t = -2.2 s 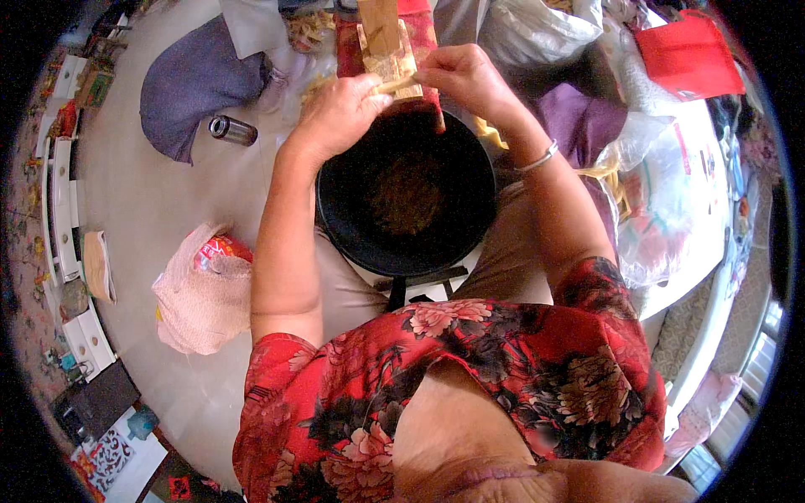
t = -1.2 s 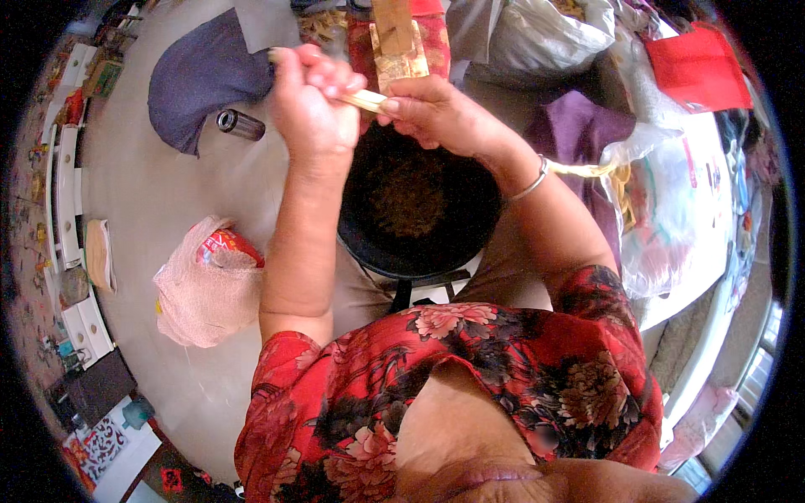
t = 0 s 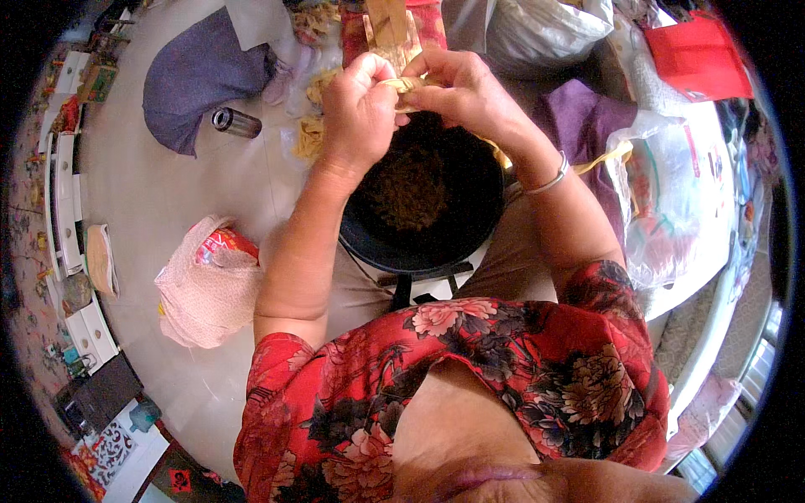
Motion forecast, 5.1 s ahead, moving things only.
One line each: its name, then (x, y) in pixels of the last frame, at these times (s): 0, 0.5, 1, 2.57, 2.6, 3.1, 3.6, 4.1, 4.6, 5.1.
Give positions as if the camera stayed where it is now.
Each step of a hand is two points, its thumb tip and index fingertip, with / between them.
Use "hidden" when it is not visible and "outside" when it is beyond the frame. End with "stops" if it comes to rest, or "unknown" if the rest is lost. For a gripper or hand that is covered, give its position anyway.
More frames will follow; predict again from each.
long yellow tofu skin strip: (402, 86) (404, 77) (414, 78) (358, 95) (355, 95) (398, 56) (402, 91) (400, 80) (409, 76) (408, 95)
left hand: (389, 85)/(391, 88) (404, 86)/(384, 84) (365, 83)/(350, 113) (247, 45)/(286, 46) (233, 48)/(277, 45) (398, 78)/(413, 39) (383, 85)/(392, 79) (386, 73)/(375, 75) (373, 82)/(353, 113) (410, 108)/(395, 99)
right hand: (407, 95)/(405, 85) (420, 76)/(413, 82) (438, 61)/(435, 73) (379, 91)/(376, 117) (381, 89)/(377, 115) (397, 81)/(395, 75) (408, 85)/(413, 102) (423, 73)/(408, 77) (438, 71)/(431, 80) (419, 91)/(423, 98)

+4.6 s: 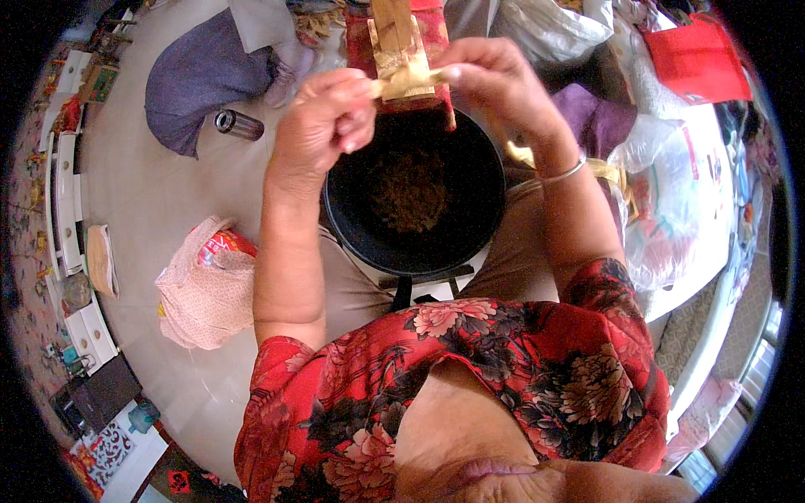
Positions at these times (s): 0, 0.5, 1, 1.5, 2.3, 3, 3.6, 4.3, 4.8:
long yellow tofu skin strip: (413, 80) (410, 99) (394, 41) (385, 68) (377, 85) (415, 84) (407, 102) (412, 79) (412, 84)
left hand: (377, 86)/(358, 116) (412, 111)/(397, 102) (382, 52)/(372, 49) (400, 66)/(405, 70) (387, 76)/(401, 39) (394, 78)/(397, 75) (391, 90)/(387, 89) (376, 83)/(360, 122) (381, 85)/(363, 124)
right hand: (440, 75)/(434, 84) (421, 95)/(425, 102) (412, 36)/(420, 38) (396, 65)/(393, 87) (395, 97)/(402, 89) (426, 71)/(433, 98) (417, 104)/(410, 101) (446, 74)/(428, 71) (436, 75)/(441, 88)

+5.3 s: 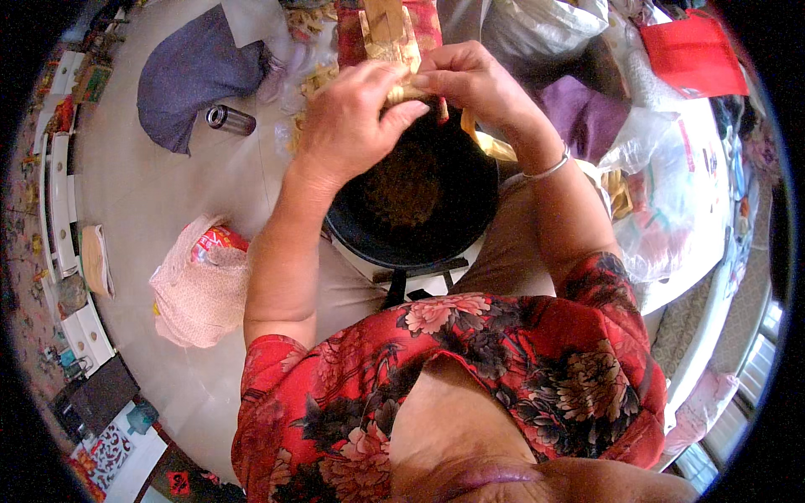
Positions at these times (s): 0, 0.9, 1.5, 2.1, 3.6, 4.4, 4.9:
long yellow tofu skin strip: (405, 92) (391, 63) (407, 45) (357, 75) (397, 71) (406, 91) (393, 27)
left hand: (414, 94)/(399, 75) (381, 74)/(368, 71) (400, 84)/(389, 91) (241, 43)/(283, 33) (394, 73)/(382, 71) (389, 91)/(373, 80) (375, 41)/(368, 37)
right hand: (422, 78)/(422, 90) (406, 54)/(421, 53) (412, 44)/(422, 61) (390, 69)/(382, 91) (418, 71)/(407, 71) (413, 85)/(417, 91) (413, 26)/(419, 28)

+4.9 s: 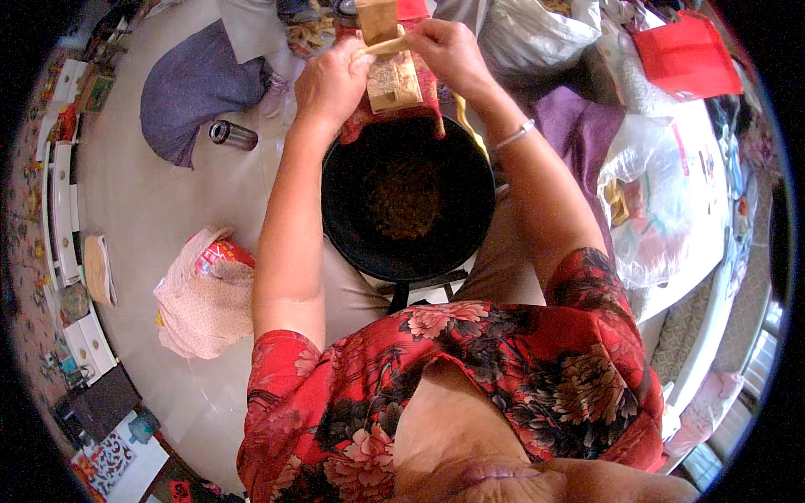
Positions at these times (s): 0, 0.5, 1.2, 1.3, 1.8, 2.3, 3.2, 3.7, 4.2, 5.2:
long yellow tofu skin strip: (387, 47) (424, 141) (383, 90) (381, 79) (402, 122) (403, 108) (393, 100) (400, 116) (386, 70) (373, 92)
left hand: (371, 61)/(364, 56) (357, 65)/(386, 67) (387, 88)/(400, 63) (381, 89)/(398, 67) (370, 108)/(375, 103) (376, 103)/(371, 103) (352, 104)/(335, 137) (395, 127)/(380, 123) (373, 82)/(367, 79) (322, 74)/(339, 57)
right hand: (407, 45)/(413, 46) (383, 84)/(378, 109) (384, 106)/(389, 99) (385, 101)/(390, 100) (395, 106)/(405, 124) (421, 98)/(407, 103) (415, 90)/(417, 104) (410, 106)/(414, 113) (403, 69)/(413, 71) (391, 91)/(373, 103)

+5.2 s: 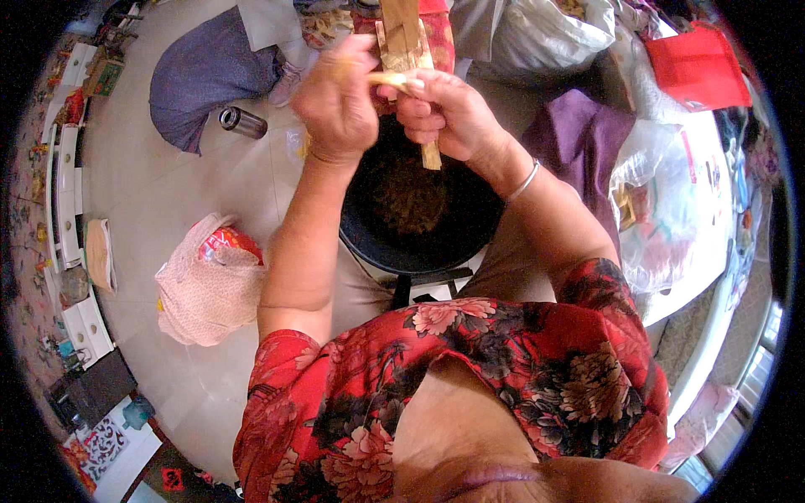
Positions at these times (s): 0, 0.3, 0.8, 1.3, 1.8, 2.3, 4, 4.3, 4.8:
long yellow tofu skin strip: (392, 80) (406, 67) (407, 95) (411, 86) (415, 81) (413, 88) (390, 109) (388, 108) (438, 61)
left hand: (343, 58)/(359, 43) (398, 83)/(407, 60) (389, 90)/(395, 88) (396, 77)/(384, 84) (388, 80)/(379, 111) (410, 94)/(399, 76) (330, 44)/(360, 68) (359, 70)/(372, 72) (410, 85)/(387, 49)
right hand: (410, 81)/(391, 92) (403, 88)/(401, 89) (413, 94)/(420, 104) (433, 76)/(419, 82) (438, 75)/(428, 76) (428, 78)/(427, 89) (402, 111)/(404, 141) (399, 101)/(387, 123) (448, 66)/(427, 55)

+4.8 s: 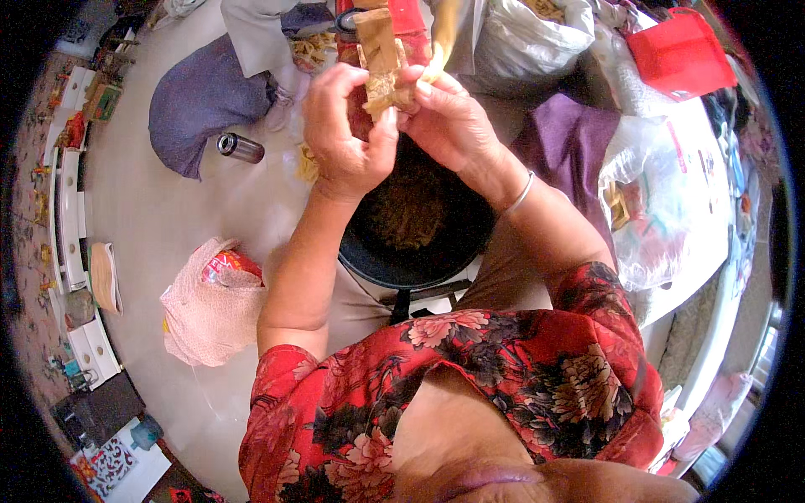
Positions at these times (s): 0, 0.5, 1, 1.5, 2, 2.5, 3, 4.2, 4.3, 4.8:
long yellow tofu skin strip: (415, 80) (416, 60) (412, 58) (408, 63) (338, 76) (303, 161) (318, 160) hidden hidden hidden
left hand: (389, 107)/(363, 74) (368, 78)/(359, 67) (365, 71)/(353, 65) (365, 82)/(354, 81) (296, 96)/(302, 96) (284, 166)/(282, 176) (292, 176)/(291, 172) (274, 157)/(277, 166) (300, 175)/(298, 184) (388, 210)/(383, 209)
right hand: (422, 85)/(402, 76) (423, 49)/(422, 56) (413, 50)/(411, 54) (408, 60)/(412, 64) (389, 85)/(381, 95) (406, 78)/(399, 93) (431, 84)/(422, 99) (438, 51)/(423, 65) (441, 55)/(431, 68) (472, 45)/(462, 58)

